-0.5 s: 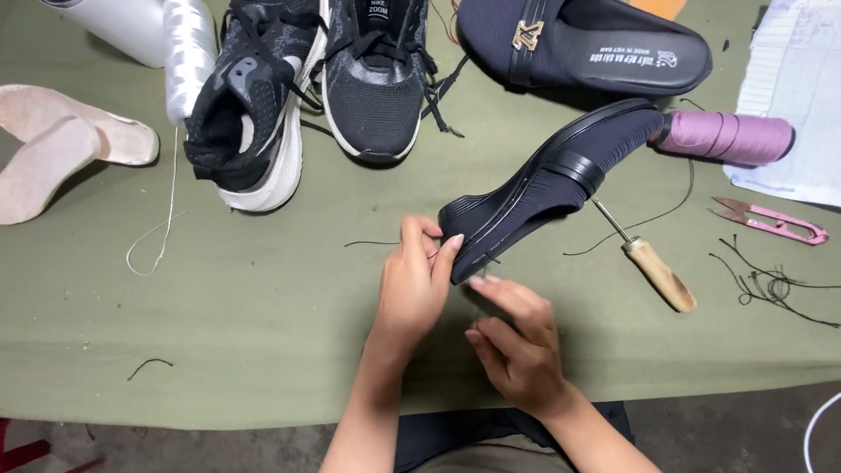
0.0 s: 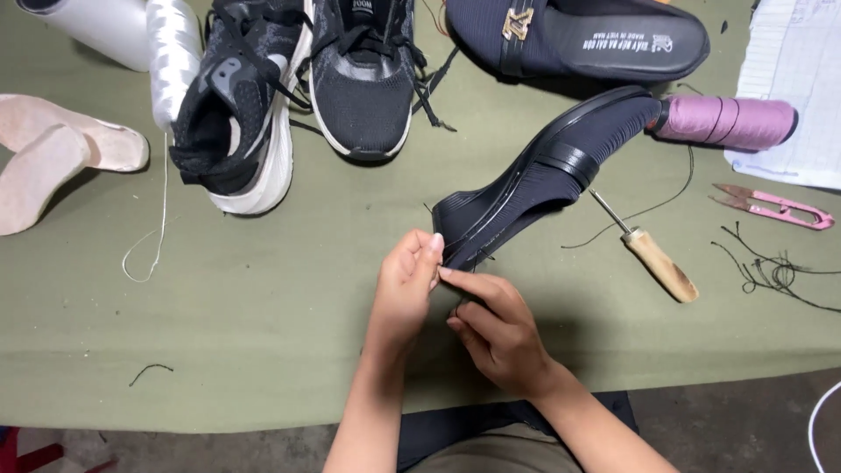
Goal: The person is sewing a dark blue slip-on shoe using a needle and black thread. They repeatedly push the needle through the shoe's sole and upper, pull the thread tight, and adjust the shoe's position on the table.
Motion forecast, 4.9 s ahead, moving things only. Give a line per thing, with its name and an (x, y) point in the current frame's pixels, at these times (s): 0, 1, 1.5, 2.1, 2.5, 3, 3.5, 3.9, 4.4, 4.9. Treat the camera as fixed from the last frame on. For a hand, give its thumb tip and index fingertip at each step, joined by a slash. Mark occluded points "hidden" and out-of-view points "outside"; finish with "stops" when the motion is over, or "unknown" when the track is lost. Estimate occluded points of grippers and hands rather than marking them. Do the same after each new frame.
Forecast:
dark blue slip-on shoe: (543, 173) (531, 186) (508, 185) (468, 178) stops
black sewing thread: (434, 260) (427, 273) (408, 286) (428, 287) (379, 305) (373, 287) (381, 276) (381, 274) hidden hidden
left hand: (436, 237)/(432, 268) (385, 272)/(393, 305) (354, 286)/(364, 316) (428, 295)/(419, 277) (453, 291)/(442, 293) (435, 282)/(458, 295) (412, 265)/(445, 289) (409, 259)/(442, 285) (407, 249)/(437, 283) (413, 238)/(436, 273)
right hand: (456, 317)/(458, 323) (465, 309)/(467, 315) (458, 310)/(465, 315) (543, 272)/(521, 272) (470, 298)/(495, 243) (462, 288)/(487, 235) (442, 277)/(477, 219) (448, 274)/(476, 226) stops

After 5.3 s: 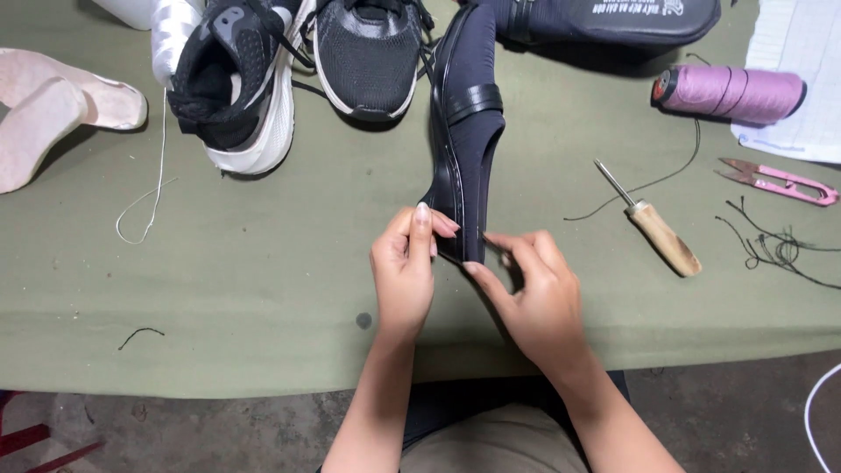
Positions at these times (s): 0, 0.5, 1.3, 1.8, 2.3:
black sewing thread: hidden (419, 180) (416, 222) (414, 248) (482, 334)
left hand: (421, 206)/(449, 239) (414, 191)/(446, 223) (412, 176)/(439, 214) (450, 303)/(446, 328) (481, 265)/(463, 253)
right hand: (469, 261)/(490, 231) (429, 233)/(476, 176) (434, 233)/(477, 178) (461, 249)/(494, 205) (509, 269)/(512, 274)

